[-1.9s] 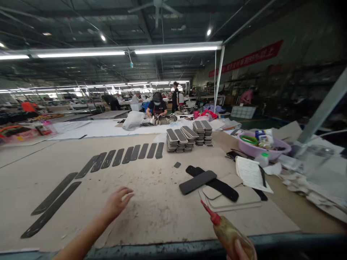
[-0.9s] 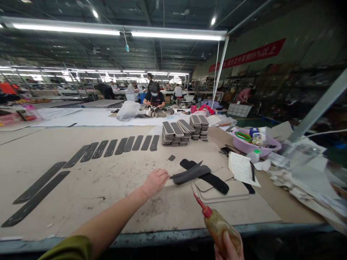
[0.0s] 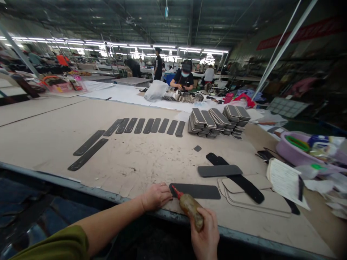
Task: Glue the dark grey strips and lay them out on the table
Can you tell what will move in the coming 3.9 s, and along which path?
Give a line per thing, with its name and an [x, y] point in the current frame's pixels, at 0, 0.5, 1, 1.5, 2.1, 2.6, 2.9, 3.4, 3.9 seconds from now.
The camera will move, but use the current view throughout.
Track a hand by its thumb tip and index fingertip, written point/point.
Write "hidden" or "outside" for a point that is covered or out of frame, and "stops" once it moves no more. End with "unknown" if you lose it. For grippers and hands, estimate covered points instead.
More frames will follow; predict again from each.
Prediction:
glue bottle with red nozzle: [190, 207] [215, 211] [235, 218] [192, 209] [210, 221] [220, 220] [212, 215] [218, 221] [221, 222]
right hand: [194, 215]/[197, 210] [218, 219]/[224, 216] [236, 222]/[247, 223] [194, 212]/[200, 208] [212, 226]/[218, 223] [222, 226]/[231, 224] [214, 221]/[220, 217] [221, 226]/[228, 224] [224, 227]/[231, 224]

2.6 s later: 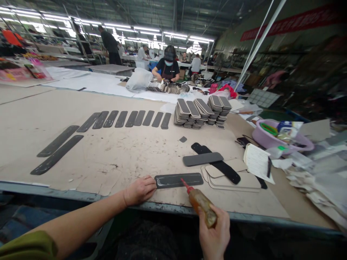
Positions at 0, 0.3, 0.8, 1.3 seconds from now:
glue bottle with red nozzle: [201, 204] [194, 201] [199, 205] [202, 206]
right hand: [202, 210]/[211, 207] [196, 206]/[201, 202] [202, 210]/[208, 207] [204, 210]/[211, 207]

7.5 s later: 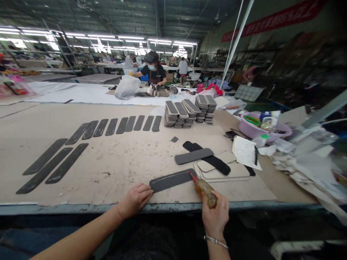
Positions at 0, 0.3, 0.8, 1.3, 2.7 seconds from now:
glue bottle with red nozzle: [204, 191] [208, 193] [172, 201] [184, 204] [208, 193]
right hand: [204, 194]/[211, 192] [207, 195]/[216, 194] [174, 205]/[179, 198] [187, 208]/[192, 202] [207, 196]/[216, 195]

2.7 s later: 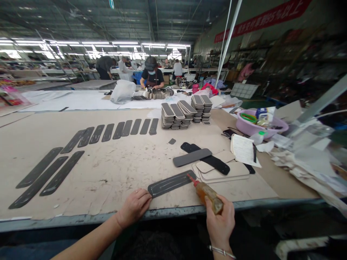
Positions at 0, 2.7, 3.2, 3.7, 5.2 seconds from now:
glue bottle with red nozzle: [208, 196] hidden hidden [216, 202] [170, 204]
dark grey strip: [172, 183] [79, 168] stops
dark grey strip: [192, 157] [192, 157] [192, 157] [194, 157] [173, 185]
left hand: [150, 199]/[152, 199] [72, 189]/[68, 189] [133, 167]/[135, 167] [180, 166]/[178, 167] [151, 200]/[153, 200]

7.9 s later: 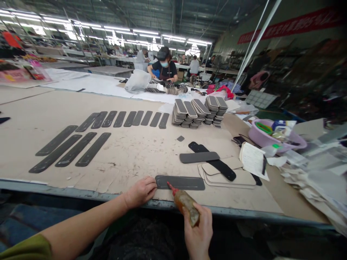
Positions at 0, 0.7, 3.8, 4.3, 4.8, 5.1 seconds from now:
glue bottle with red nozzle: [185, 204] [207, 208] hidden hidden [216, 211] [222, 213]
dark grey strip: [180, 183] [179, 182] [112, 141] [108, 142] [112, 141] [112, 141]
left hand: [155, 188]/[157, 190] [155, 187]/[158, 188] [104, 156]/[105, 157] [107, 153]/[105, 149] [103, 151]/[103, 151] [150, 151]/[149, 151]
right hand: [189, 210]/[194, 205] [208, 212]/[217, 211] unknown

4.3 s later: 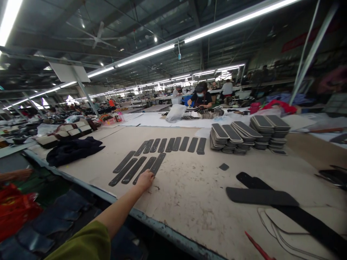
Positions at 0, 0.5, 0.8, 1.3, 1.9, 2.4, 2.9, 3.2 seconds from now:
dark grey strip: [260, 196] [260, 196] [260, 196] [264, 197] [235, 218] [240, 233] stops
left hand: [155, 176]/[154, 172] [153, 173]/[152, 173] [192, 178]/[190, 178] [238, 198]/[235, 197] [212, 219]/[210, 218] [207, 232]/[208, 234] [204, 230]/[208, 232] [204, 229]/[208, 232]

